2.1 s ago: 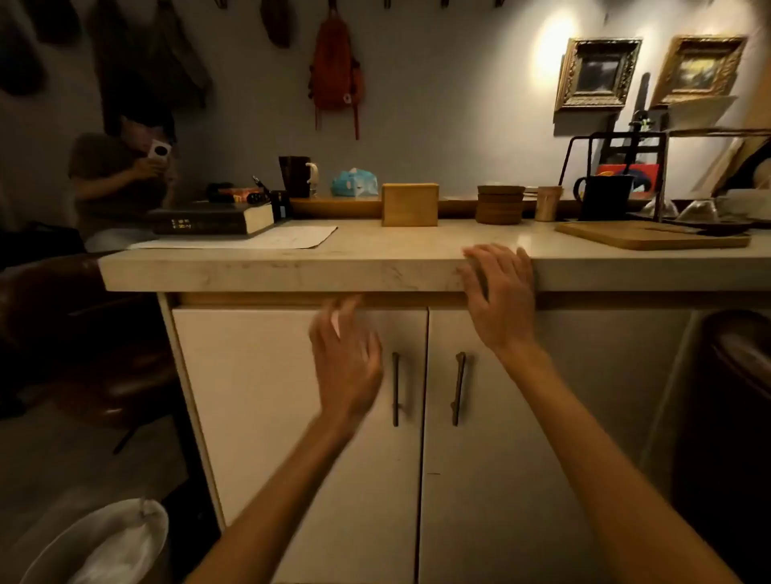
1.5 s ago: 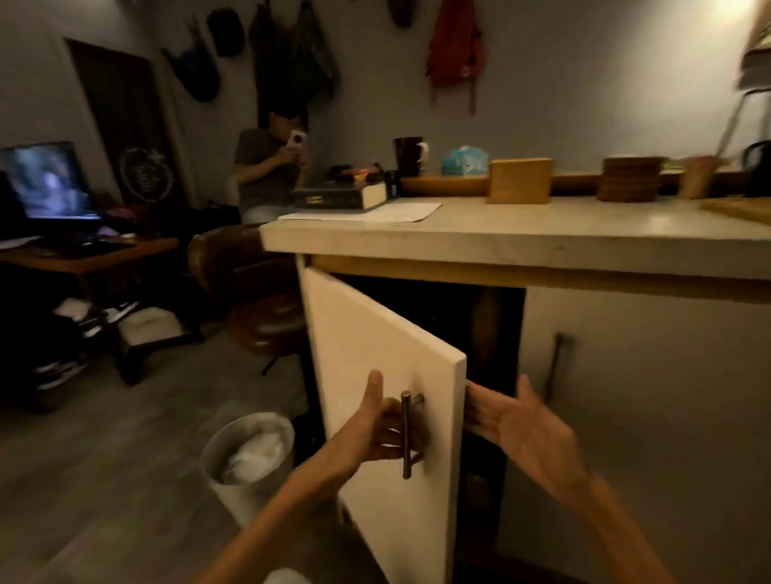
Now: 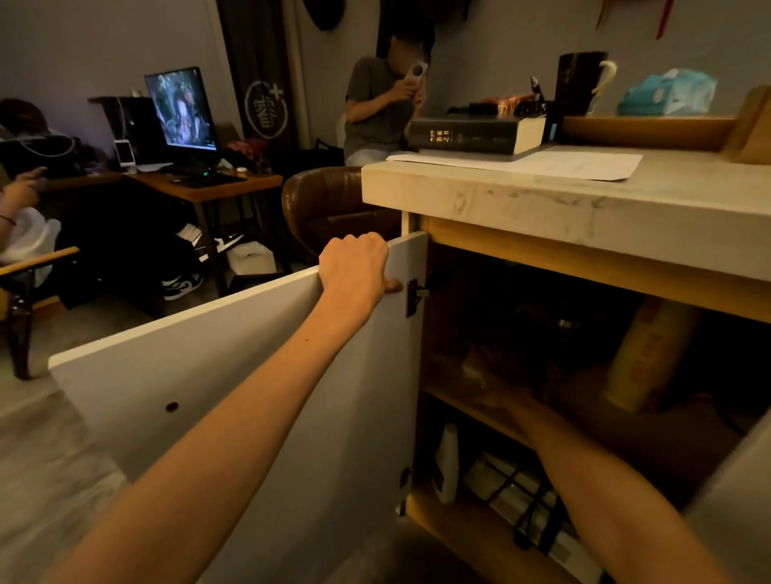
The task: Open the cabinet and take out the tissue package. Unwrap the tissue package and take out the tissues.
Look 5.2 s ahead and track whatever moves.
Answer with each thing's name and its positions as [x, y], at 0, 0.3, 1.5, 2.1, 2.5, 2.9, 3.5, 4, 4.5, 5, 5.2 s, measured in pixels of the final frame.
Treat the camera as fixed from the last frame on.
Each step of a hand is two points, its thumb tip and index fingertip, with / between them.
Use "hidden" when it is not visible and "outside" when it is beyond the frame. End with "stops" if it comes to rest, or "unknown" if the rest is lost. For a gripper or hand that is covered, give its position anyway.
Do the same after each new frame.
white cabinet door: [271, 427] [272, 425] [464, 541] [518, 429] [523, 354] [523, 354] [523, 354] hidden hidden hidden hidden
clear plastic bag: [476, 367] [473, 379] outside outside outside hidden outside outside outside outside outside
stack of white tissues: hidden [466, 383] outside outside outside hidden outside outside outside outside outside
left hand: [400, 281]/[366, 265] [402, 282]/[367, 264] [535, 465]/[515, 425] [751, 397]/[632, 343] [770, 381]/[640, 333] unknown
right hand: [462, 380]/[479, 348] [458, 423]/[462, 367] outside outside outside unknown

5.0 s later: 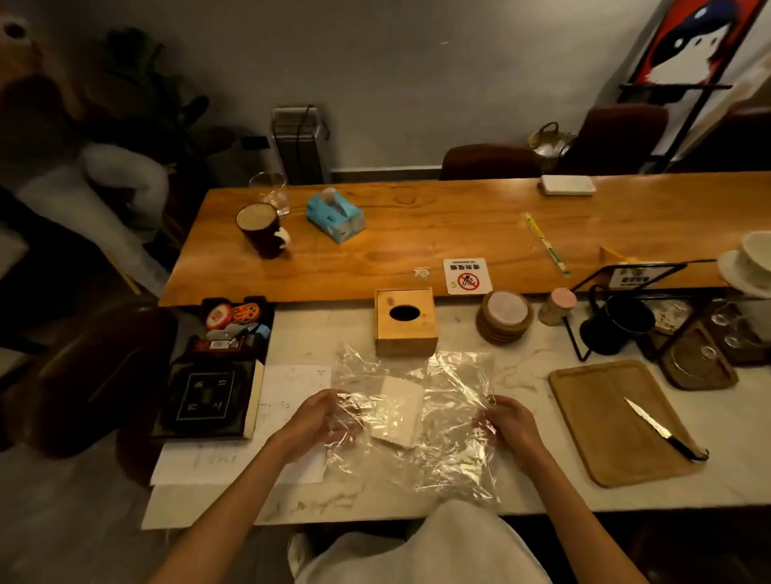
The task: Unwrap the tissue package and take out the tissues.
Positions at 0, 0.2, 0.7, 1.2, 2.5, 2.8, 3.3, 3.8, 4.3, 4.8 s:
clear plastic bag: [418, 424] [428, 422] [405, 421] [401, 360] [423, 370] [408, 365] [402, 352] [402, 351] [365, 253] [444, 227]
stack of white tissues: [398, 411] [406, 409] [378, 408] [399, 382] [429, 392] [411, 385] [403, 376] [401, 377] [346, 305] [378, 262]
left hand: [339, 393]/[351, 401] [355, 401]/[354, 399] [344, 390]/[350, 368] [344, 317]/[348, 306] [370, 288]/[380, 292] [363, 296]/[373, 286] [354, 287]/[369, 282] [353, 290]/[361, 292] [265, 306]/[291, 298] [353, 220]/[365, 212]
right hand: [485, 416]/[486, 405] [490, 400]/[502, 373] [367, 359]/[362, 345] [458, 291]/[447, 283] [387, 295]/[385, 268] [370, 305]/[364, 266] [365, 283]/[357, 263] [366, 271]/[363, 268] [378, 133]/[370, 140] [600, 197]/[584, 193]

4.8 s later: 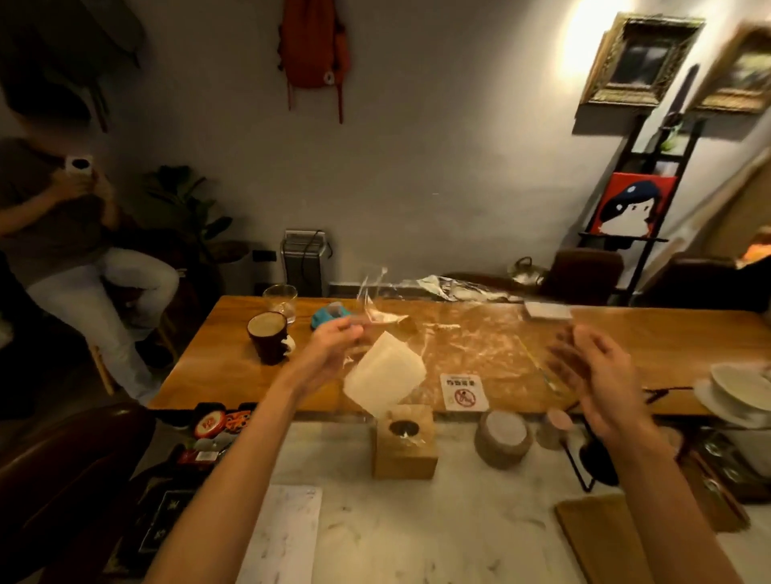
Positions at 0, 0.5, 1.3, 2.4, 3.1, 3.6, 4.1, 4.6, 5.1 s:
clear plastic bag: [448, 346] [379, 397] [389, 374] [425, 334] [428, 340] [386, 355] [395, 331] [374, 360] [382, 343]
stack of white tissues: [385, 374] [372, 462] [388, 446] [441, 413] [422, 408] [395, 404] [364, 391] [371, 422] [365, 406]
left hand: [366, 335]/[376, 328] [400, 335]/[411, 335] [382, 285]/[391, 274] [414, 232]/[414, 218] [392, 252]/[403, 243] [322, 283]/[277, 236] [388, 287]/[395, 282] [361, 287]/[370, 270] [354, 294]/[373, 280]
right hand: [580, 328]/[566, 324] [511, 391]/[531, 365] [408, 322]/[400, 311] [459, 302]/[444, 269] [491, 303]/[485, 256] [403, 277]/[397, 271] [459, 234]/[451, 206] [363, 258]/[361, 253] [410, 285]/[410, 196]

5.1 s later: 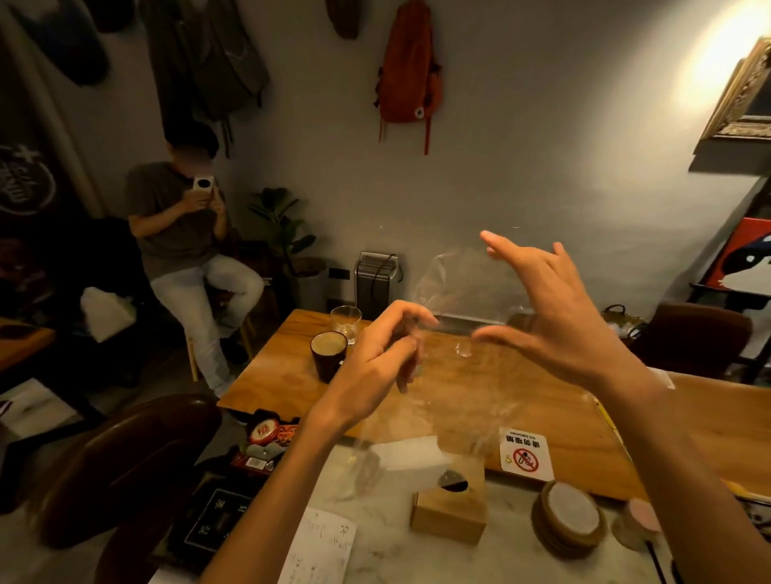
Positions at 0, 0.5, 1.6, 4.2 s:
clear plastic bag: [434, 391] [430, 446] outside outside
stack of white tissues: [407, 458] [426, 502] outside outside
left hand: [411, 334]/[432, 323] [370, 402]/[361, 390] outside outside
right hand: [472, 333]/[482, 240] [449, 374]/[453, 376] [568, 554]/[563, 550] outside

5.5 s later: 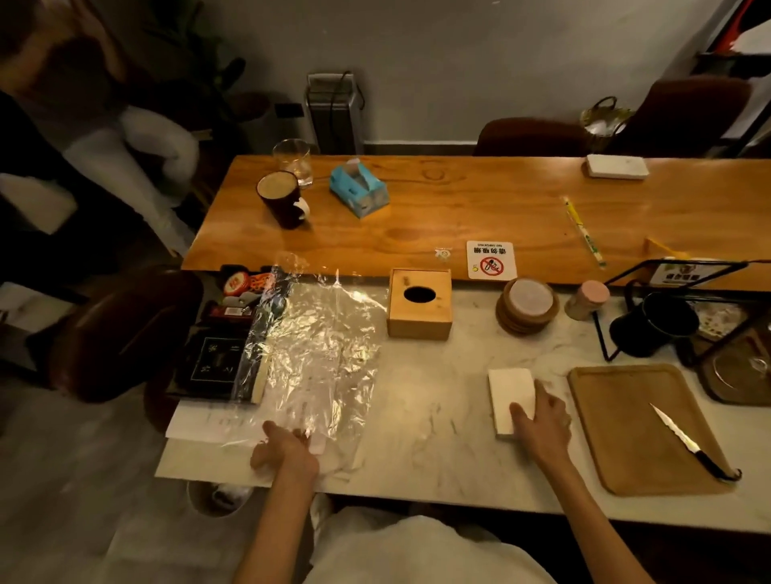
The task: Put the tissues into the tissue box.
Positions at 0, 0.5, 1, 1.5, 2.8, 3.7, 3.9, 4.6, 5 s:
stack of white tissues: [512, 400] [513, 401] [513, 401] [513, 401] [513, 401] [538, 419] [548, 435] [562, 438] [560, 441]
wooden tissue box: [419, 303] [419, 303] [421, 301] [433, 392] stops
left hand: [265, 424]/[262, 442] [343, 404]/[330, 375] [388, 272]/[415, 286] [397, 384]/[411, 376] [491, 420]/[517, 405] [521, 448]/[483, 397] [528, 450]/[520, 381] [521, 445]/[532, 400] [532, 447]/[535, 403]
right hand: [512, 406]/[537, 384] [492, 412]/[513, 380] [478, 284]/[450, 295] [500, 391]/[466, 387] [549, 377]/[543, 374] [542, 432]/[547, 401] [556, 451]/[548, 418] [560, 453]/[583, 422] [549, 450]/[584, 419]

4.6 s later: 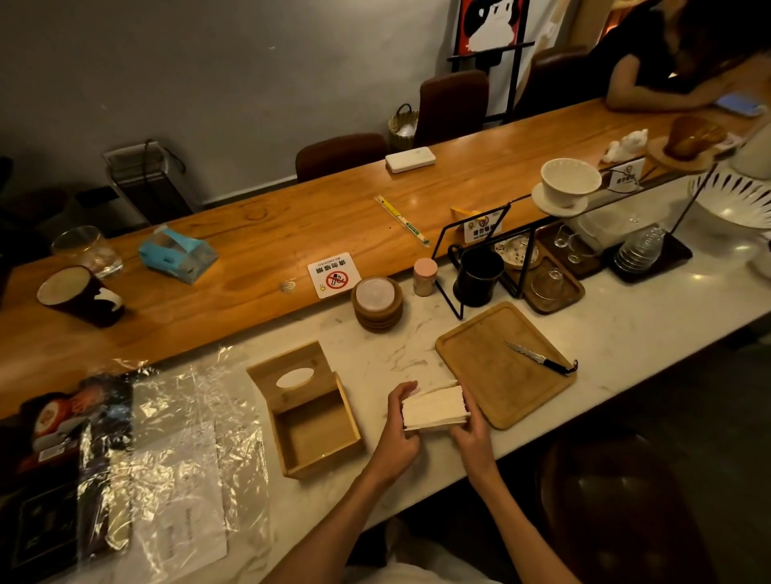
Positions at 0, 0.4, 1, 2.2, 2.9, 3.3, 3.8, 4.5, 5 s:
stack of white tissues: [435, 408] [434, 411] [415, 410] [309, 436] [301, 442] [300, 443] [301, 443] [312, 435] [312, 440]
left hand: [416, 431]/[409, 385] [423, 429]/[411, 387] [408, 432]/[404, 384] [275, 445]/[280, 419] [275, 435]/[278, 416] [273, 435]/[276, 416] [274, 433]/[276, 415] [298, 448]/[307, 447] [230, 401]/[241, 396]
right hand: [443, 422]/[456, 383] [435, 423]/[455, 380] [427, 425]/[412, 379] [313, 434]/[299, 419] [311, 442]/[285, 419] [308, 439]/[298, 435] [309, 449]/[305, 426] [321, 445]/[333, 444] [352, 355]/[355, 346]

